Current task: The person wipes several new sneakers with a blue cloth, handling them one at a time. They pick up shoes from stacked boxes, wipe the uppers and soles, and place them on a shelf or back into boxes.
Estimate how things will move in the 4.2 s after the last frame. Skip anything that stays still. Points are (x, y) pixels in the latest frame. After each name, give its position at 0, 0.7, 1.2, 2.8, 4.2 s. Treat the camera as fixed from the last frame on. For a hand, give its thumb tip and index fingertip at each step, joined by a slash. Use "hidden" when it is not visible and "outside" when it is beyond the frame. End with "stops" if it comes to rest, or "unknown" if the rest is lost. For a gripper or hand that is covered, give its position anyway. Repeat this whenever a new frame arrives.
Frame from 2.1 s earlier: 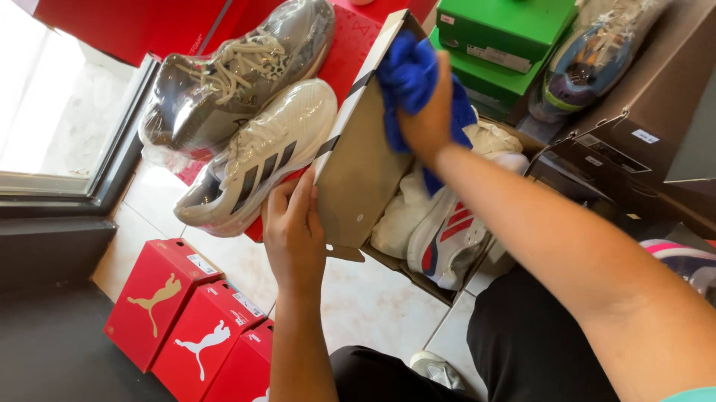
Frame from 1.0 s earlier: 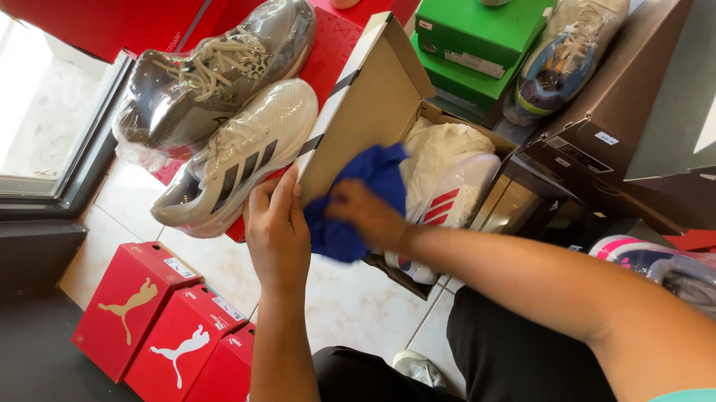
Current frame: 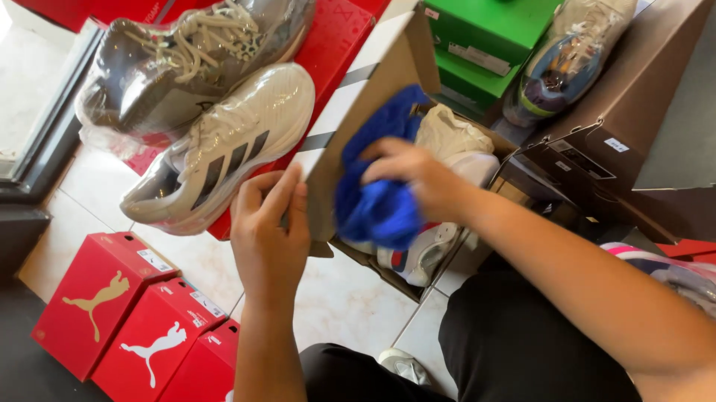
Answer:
blue cloth: (378, 184) (511, 213) (454, 239) hidden (469, 183)
black Adidas shoebox: (386, 145) (376, 164) (377, 163) (417, 179) (393, 190)
white sneaker with red stripes: (439, 229) (439, 229) (406, 197) hidden (382, 178)
left hand: (303, 188)/(297, 166) (311, 194)/(304, 171) (321, 198)/(314, 174) (432, 239)/(432, 219) (342, 221)/(330, 234)
right hand: (378, 201)/(371, 176) (440, 256)/(409, 216) (426, 239)/(393, 190) unknown

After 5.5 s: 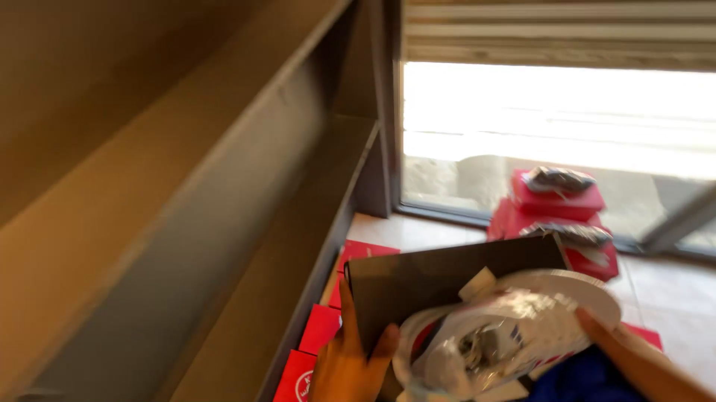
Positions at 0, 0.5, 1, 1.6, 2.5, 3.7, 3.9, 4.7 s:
blue cloth: (587, 380) outside outside outside outside outside outside outside
white sneaker with red stripes: (503, 335) (321, 400) outside hidden hidden hidden hidden hidden
left hand: (392, 336)/(337, 286) outside unknown

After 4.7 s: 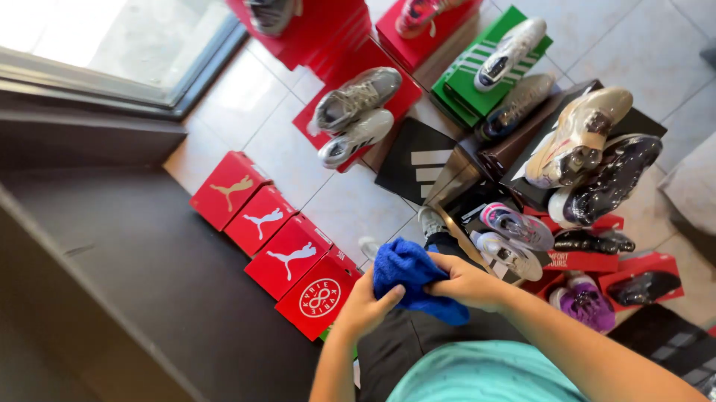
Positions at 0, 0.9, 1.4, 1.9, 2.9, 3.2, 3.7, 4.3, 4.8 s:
blue cloth: (412, 277) (447, 160) (329, 171) (308, 194) (515, 140) (358, 200) (271, 231) (244, 243) (288, 237)
white sneaker with black stripes: (356, 138) (411, 147) (344, 192) (360, 284) (358, 381) (371, 274) (378, 281) (387, 297) (386, 306)
left hand: (400, 291)/(395, 265) (408, 176)/(390, 147) (335, 196)/(352, 155) (333, 253)/(355, 228) (283, 381)/(296, 164) (303, 239)/(365, 166) (341, 230)/(364, 185) (346, 241)/(379, 192) (365, 257)/(376, 220)
right hand: (434, 291)/(410, 271) (439, 199)/(439, 185) (345, 291)/(375, 195) (325, 279)/(317, 197) (535, 296)/(714, 138) (432, 352)/(484, 231) (361, 366)/(283, 273) (328, 357)/(256, 250) (351, 379)/(231, 274)

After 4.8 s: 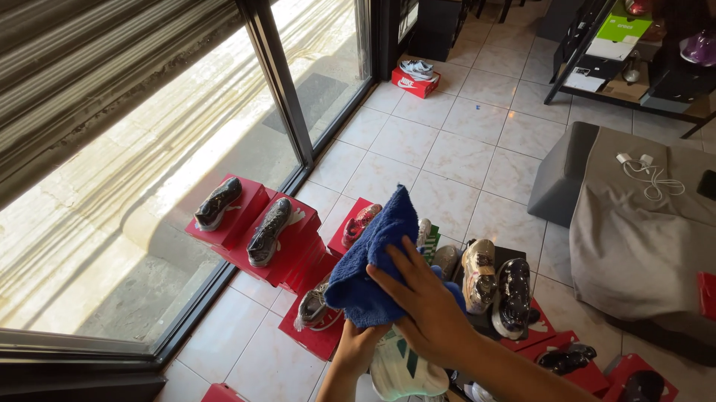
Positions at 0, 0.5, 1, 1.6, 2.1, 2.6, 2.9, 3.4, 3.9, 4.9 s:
blue cloth: (375, 266) (374, 256) (378, 247) (386, 219) (379, 272) (371, 259) (396, 240) (392, 269) (391, 223) (399, 285)
white sneaker with black stripes: (403, 346) (402, 340) (404, 332) (387, 305) (335, 263) (330, 278) (357, 292) (334, 276) (389, 317) (343, 281)
left hand: (384, 323)/(383, 306) (393, 322)/(391, 304) (406, 320)/(391, 278) (376, 319)/(374, 277) (316, 270)/(308, 228) (303, 267)/(329, 260) (321, 274)/(353, 259) (304, 265)/(331, 247) (369, 275)/(374, 244) (347, 318)/(353, 267)
right hand: (398, 315)/(369, 269) (399, 292)/(391, 240) (406, 264)/(397, 216) (410, 239)/(393, 224) (387, 353)/(369, 340) (379, 324)/(362, 300) (392, 284)/(383, 280) (412, 319)/(413, 266) (407, 232)/(406, 226) (386, 298)/(393, 259)

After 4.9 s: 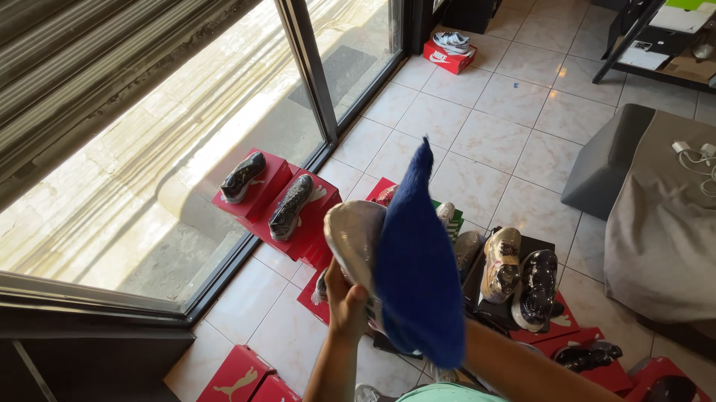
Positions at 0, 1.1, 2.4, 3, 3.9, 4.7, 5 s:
blue cloth: (416, 262) (439, 274) (404, 284) (442, 271) (432, 324) (411, 278) (418, 285)
white sneaker with black stripes: (358, 255) (375, 274) (335, 244) (385, 254) (393, 346) (412, 330) (416, 330)
left hand: (359, 292)/(369, 241) (326, 264)/(358, 244) (307, 248)/(303, 218) (349, 238)/(335, 216) (385, 343)/(386, 341) (414, 331)/(401, 312) (415, 331)/(409, 319)
right hand: (402, 274)/(411, 235) (439, 304)/(427, 282) (402, 311)/(415, 271) (463, 279)/(435, 269) (421, 326)/(424, 325) (410, 291)/(405, 274) (415, 288)/(408, 275)

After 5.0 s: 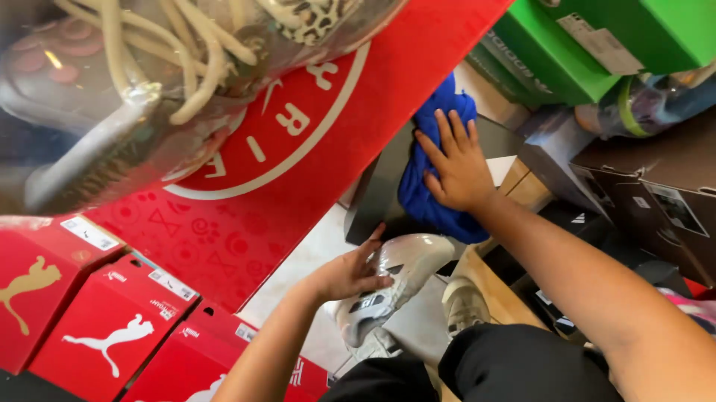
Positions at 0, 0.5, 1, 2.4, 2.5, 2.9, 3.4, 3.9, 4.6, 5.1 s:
blue cloth: (436, 168) (425, 208) (436, 216) (462, 189) (487, 167) (467, 173) (462, 155) (540, 92) (455, 158) (430, 167)
white sneaker with black stripes: (389, 285) (383, 292) (369, 291) (379, 251) (381, 254) (356, 265) (447, 247) (445, 285) stops
black Adidas shoebox: (420, 184) (420, 184) (420, 184) (420, 184) (420, 184) (451, 188) (405, 195) (376, 231) (356, 257) (343, 253)
left hand: (388, 291)/(381, 245) (372, 294)/(386, 245) (382, 296)/(390, 247) (385, 257)/(412, 213) (387, 257)/(412, 214) (362, 269)/(383, 224) (431, 230)/(423, 198) (394, 249)/(389, 213) (395, 247)/(400, 221) (402, 254)/(404, 226)
right hand: (424, 172)/(417, 132) (434, 237)/(403, 208) (444, 235)/(416, 210) (474, 214)/(452, 184) (488, 168)/(478, 128) (466, 148)/(472, 104) (477, 137)/(481, 106) (566, 83)/(586, 58) (474, 202)/(464, 172) (446, 214)/(431, 193)

